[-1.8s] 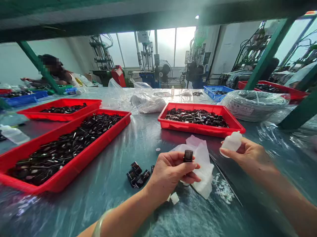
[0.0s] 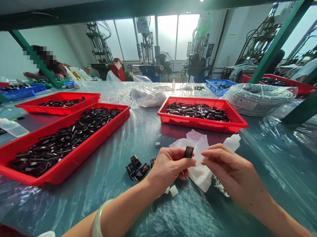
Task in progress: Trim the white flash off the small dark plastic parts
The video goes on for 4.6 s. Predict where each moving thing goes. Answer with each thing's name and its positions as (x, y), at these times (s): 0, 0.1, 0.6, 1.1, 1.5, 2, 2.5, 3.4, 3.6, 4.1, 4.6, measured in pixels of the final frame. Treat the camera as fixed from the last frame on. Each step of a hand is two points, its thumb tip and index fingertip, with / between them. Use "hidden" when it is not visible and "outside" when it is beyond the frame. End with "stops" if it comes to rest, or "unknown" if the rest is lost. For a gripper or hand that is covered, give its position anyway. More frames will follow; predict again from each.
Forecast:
small dark plastic part: (189, 152) (193, 157) (199, 167) (199, 169) (199, 172) (198, 174) (198, 170) (193, 159) (194, 156) (199, 162) (195, 163)
tiny white plastic insert: (204, 158) (205, 157) (203, 160) (202, 162) (202, 165) (202, 167) (200, 163) hidden hidden (200, 155) hidden
left hand: (202, 159)/(200, 161) (207, 166)/(204, 167) (213, 178)/(210, 179) (211, 179)/(209, 184) (208, 182)/(208, 187) (206, 186)/(202, 191) (206, 181)/(207, 184) (206, 171)/(206, 169) (204, 166)/(208, 168) (213, 171)/(211, 165) (213, 177)/(198, 168)
right hand: (207, 160)/(200, 157) (208, 157)/(206, 155) (208, 164)/(207, 161) (205, 165)/(202, 168) (206, 167)/(203, 173) (206, 169)/(202, 178) (204, 170)/(197, 169) (203, 164)/(198, 154) (203, 163)/(197, 154) (201, 164)/(194, 158) (223, 183)/(221, 190)

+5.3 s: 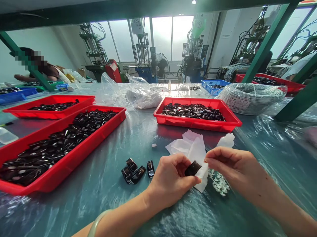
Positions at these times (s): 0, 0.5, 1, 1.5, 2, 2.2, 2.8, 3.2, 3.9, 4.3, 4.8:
small dark plastic part: (193, 169) (193, 169) (192, 165) (192, 166) (193, 166) (191, 160) (171, 141) (163, 136) (172, 142) (173, 142) (189, 161)
tiny white plastic insert: (205, 161) (200, 159) (198, 156) (197, 156) (198, 157) (191, 150) (171, 133) (163, 128) (172, 135) (173, 135) hidden
left hand: (202, 180)/(196, 174) (199, 178)/(194, 175) (198, 174)/(194, 172) (200, 173)/(197, 173) (198, 173)/(198, 174) (200, 167)/(195, 167) (185, 145)/(171, 157) (179, 141)/(165, 160) (187, 149)/(169, 168) (187, 148)/(171, 168) (203, 168)/(191, 182)
right hand: (206, 160)/(206, 164) (202, 160)/(200, 165) (203, 161)/(197, 158) (200, 163)/(197, 156) (200, 164)/(198, 160) (200, 163)/(197, 149) (192, 172)/(185, 162) (190, 177)/(184, 167) (190, 177)/(183, 171) (189, 178)/(183, 170) (201, 168)/(200, 147)

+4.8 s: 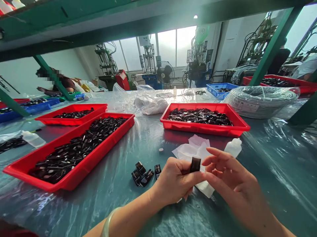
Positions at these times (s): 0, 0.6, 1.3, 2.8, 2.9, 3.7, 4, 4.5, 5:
small dark plastic part: (195, 165) (200, 171) (192, 163) (185, 154) (181, 147) hidden hidden hidden hidden
small dark plastic part: (158, 171) (158, 171) (158, 171) (158, 171) (158, 171) (158, 171) (158, 171) (158, 171) (162, 166)
left hand: (209, 172)/(197, 185) (211, 178)/(200, 194) (206, 171)/(196, 183) (196, 162)/(186, 172) (194, 152)/(182, 164) (192, 113)/(189, 113) (194, 112)/(190, 112) (160, 164)/(162, 165) (164, 169)/(164, 166)
right hand: (207, 172)/(206, 151) (203, 178)/(200, 168) (199, 176)/(195, 152) (196, 183)/(192, 151) (197, 181)/(192, 151) (198, 190)/(183, 169) (198, 191)/(184, 172) (196, 188)/(185, 175) (196, 186)/(187, 178)

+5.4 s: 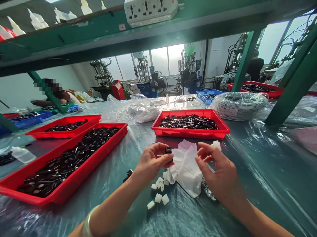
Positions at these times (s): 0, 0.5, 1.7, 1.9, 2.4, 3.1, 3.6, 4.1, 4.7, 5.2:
small dark plastic part: (168, 151) (164, 158) (163, 156) (163, 157) (168, 159) (163, 156) (167, 158) (165, 158) (164, 156) (157, 158)
white plastic squeeze bottle: (215, 148) (215, 151) (196, 162) (197, 163) (195, 164) (192, 167) (189, 176) (186, 178) (199, 163) (211, 152)
white tissue: (186, 168) (186, 168) (180, 157) (181, 158) (185, 164) (180, 158) (183, 157) (183, 157) (182, 156) (178, 153)
left hand: (176, 154)/(170, 151) (173, 161)/(169, 158) (175, 153)/(178, 157) (179, 151)/(180, 155) (188, 159)/(179, 161) (180, 152)/(176, 155) (187, 159)/(181, 161) (185, 160)/(177, 161) (180, 154)/(179, 150) (174, 154)/(179, 154)
right hand: (199, 157)/(199, 145) (212, 154)/(211, 148) (189, 167)/(187, 162) (189, 170)/(186, 166) (187, 173)/(184, 170) (185, 175)/(184, 173) (189, 173)/(188, 171) (188, 174)/(186, 171) (188, 165)/(189, 162) (199, 152)/(202, 147)

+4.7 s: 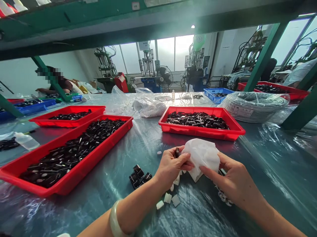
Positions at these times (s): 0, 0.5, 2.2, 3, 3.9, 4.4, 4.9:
small dark plastic part: (177, 153) (172, 155) (189, 185) (188, 168) (191, 167) (199, 178) (200, 183)
white plastic squeeze bottle: (212, 163) (225, 152) hidden (217, 174) (218, 162) (212, 161) (214, 163)
white tissue: (201, 155) (193, 150) stops
left hand: (193, 152)/(191, 148) (189, 152)/(193, 152) (199, 172)/(213, 168) (189, 158)/(200, 170) (197, 173)/(202, 172) (207, 187)/(211, 192) (206, 192)/(210, 195)
right hand: (202, 165)/(201, 161) (214, 152)/(216, 147) unknown

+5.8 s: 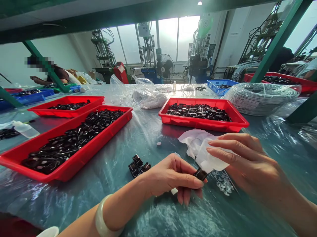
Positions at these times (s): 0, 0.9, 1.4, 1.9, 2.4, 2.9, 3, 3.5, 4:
left hand: (206, 184)/(209, 189) (205, 185)/(209, 190) (205, 185)/(209, 189) (205, 186)/(209, 190) (205, 185)/(209, 189) (205, 186)/(208, 191) (204, 185)/(209, 191) (207, 192)/(205, 183) (213, 196)/(199, 178)

